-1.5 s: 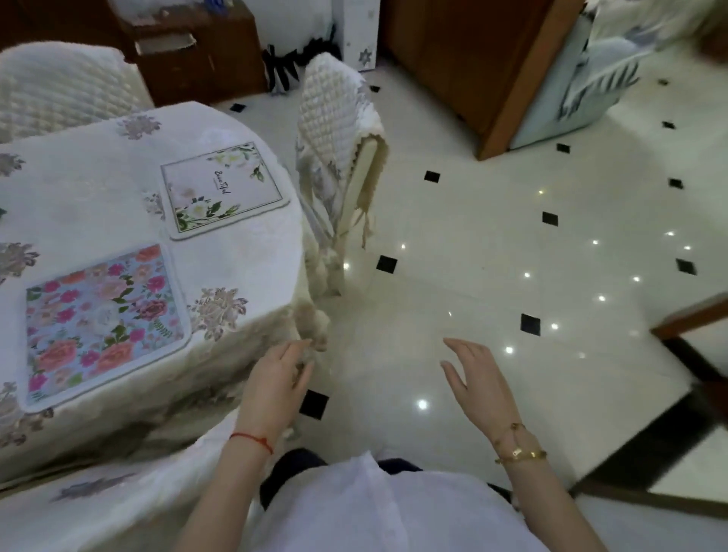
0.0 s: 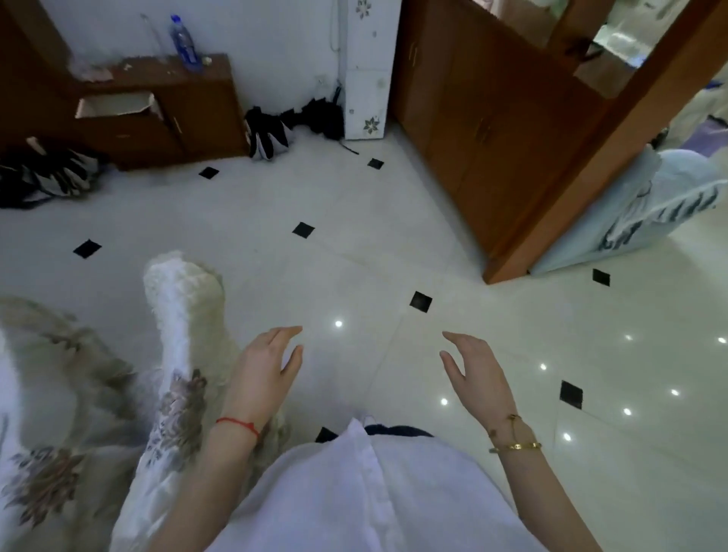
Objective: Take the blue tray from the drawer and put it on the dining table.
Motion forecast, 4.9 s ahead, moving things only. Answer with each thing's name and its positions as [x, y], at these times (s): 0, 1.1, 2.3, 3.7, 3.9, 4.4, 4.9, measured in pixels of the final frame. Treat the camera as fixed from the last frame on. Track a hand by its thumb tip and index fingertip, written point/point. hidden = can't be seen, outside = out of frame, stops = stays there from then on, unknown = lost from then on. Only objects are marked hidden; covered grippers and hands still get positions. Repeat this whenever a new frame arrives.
blue floral tray: [127, 106] [127, 106] [127, 106] [125, 105] [127, 109] [116, 100] [85, 54]
left hand: [298, 349]/[296, 335] [132, 113]/[128, 109] outside [99, 111]/[100, 114] [104, 118]/[100, 123] [92, 102]/[92, 107] [51, 51]/[51, 50]
right hand: [446, 355]/[447, 337] [233, 98]/[232, 95] [64, 0]/outside [139, 93]/[144, 92] [138, 97]/[144, 92] [135, 90]/[137, 88] [113, 54]/[117, 51]

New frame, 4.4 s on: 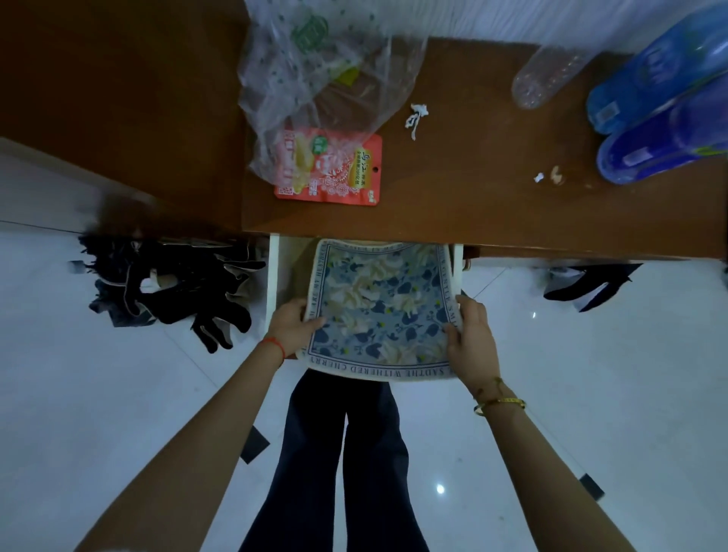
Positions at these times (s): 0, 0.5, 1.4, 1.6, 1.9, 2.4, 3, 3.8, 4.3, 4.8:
blue floral tray: [381, 307] [406, 394] outside hidden hidden hidden hidden hidden outside hidden
left hand: [323, 319]/[316, 312] [289, 417]/[286, 393] outside unknown
right hand: [451, 326]/[454, 303] [531, 446]/[537, 410] outside outside outside unknown

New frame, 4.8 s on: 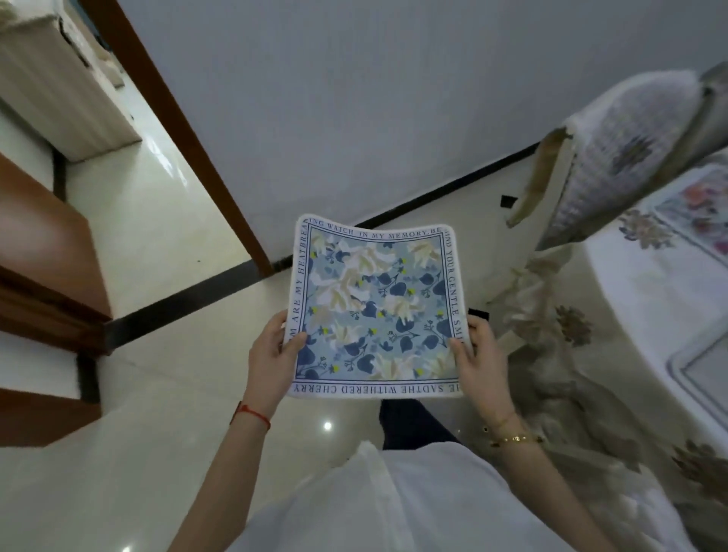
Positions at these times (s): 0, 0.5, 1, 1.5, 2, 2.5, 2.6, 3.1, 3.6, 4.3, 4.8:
blue floral tray: [375, 308] [429, 147] [466, 82] [537, 36] [657, 5] outside outside outside outside outside outside
left hand: [304, 333]/[304, 314] [379, 143]/[380, 128] [424, 70]/[426, 62] [500, 13]/[507, 5] outside outside outside outside outside outside outside
right hand: [453, 339]/[456, 324] [487, 168]/[493, 159] [506, 98]/[513, 89] [560, 50]/[570, 46] [678, 16]/[690, 10] outside outside outside outside outside outside

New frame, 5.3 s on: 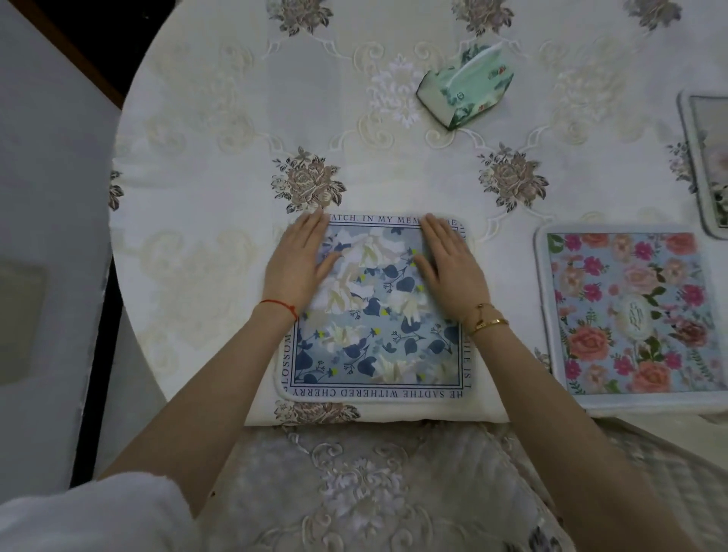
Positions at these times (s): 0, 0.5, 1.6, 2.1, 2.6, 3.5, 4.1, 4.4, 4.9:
left hand: [337, 251]/[324, 215] [368, 284]/[359, 245] [316, 388]/[301, 344] [322, 398]/[310, 353] [346, 346]/[332, 300] [357, 253]/[346, 213] [353, 323]/[341, 277] [328, 341]/[313, 296] [359, 382]/[344, 336]
right hand: [417, 254]/[426, 220] [376, 286]/[383, 250] [456, 386]/[471, 344] [443, 392]/[455, 348] [391, 336]/[400, 293] [375, 255]/[383, 217] [383, 309]/[392, 271] [429, 329]/[440, 288] [396, 379]/[410, 329]

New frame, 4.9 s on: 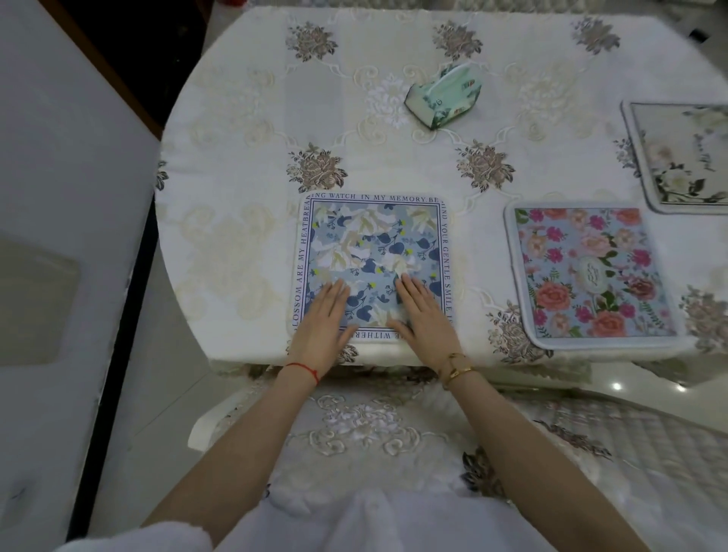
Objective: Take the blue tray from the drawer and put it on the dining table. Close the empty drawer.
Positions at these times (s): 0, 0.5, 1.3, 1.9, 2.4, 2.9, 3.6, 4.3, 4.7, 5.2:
left hand: [357, 322]/[345, 284] [321, 326]/[307, 291] [332, 280]/[321, 246] [341, 225]/[330, 195] [325, 289]/[315, 255] [323, 354]/[315, 317] [356, 392]/[362, 365] outside outside outside
right hand: [388, 319]/[400, 280] [435, 326]/[445, 288] [410, 269]/[418, 237] [390, 222]/[397, 192] [417, 289]/[431, 256] [439, 348]/[441, 315] [524, 437]/[535, 408] outside outside outside

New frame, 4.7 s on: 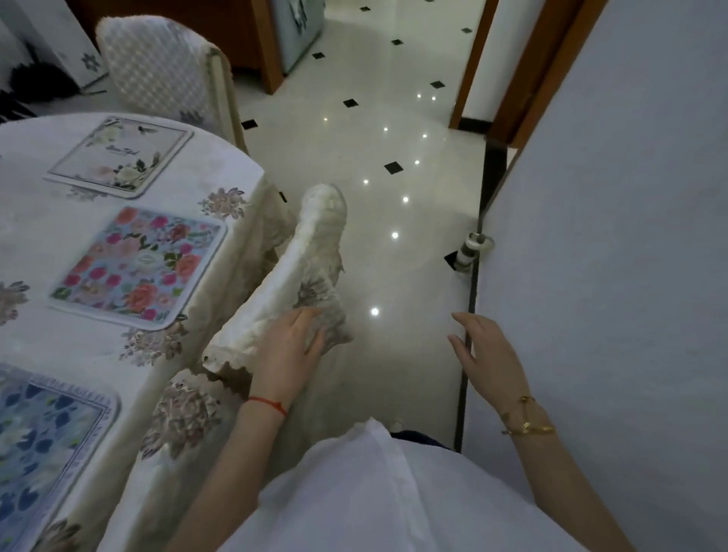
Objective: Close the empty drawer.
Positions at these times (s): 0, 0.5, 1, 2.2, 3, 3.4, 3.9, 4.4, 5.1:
left hand: [322, 331]/[321, 313] [383, 227]/[379, 218] [375, 112]/[372, 107] [303, 20]/[295, 21] outside outside outside outside outside
right hand: [453, 338]/[456, 317] [479, 232]/[479, 219] [460, 116]/[460, 110] [352, 12]/[347, 10] outside outside outside outside outside

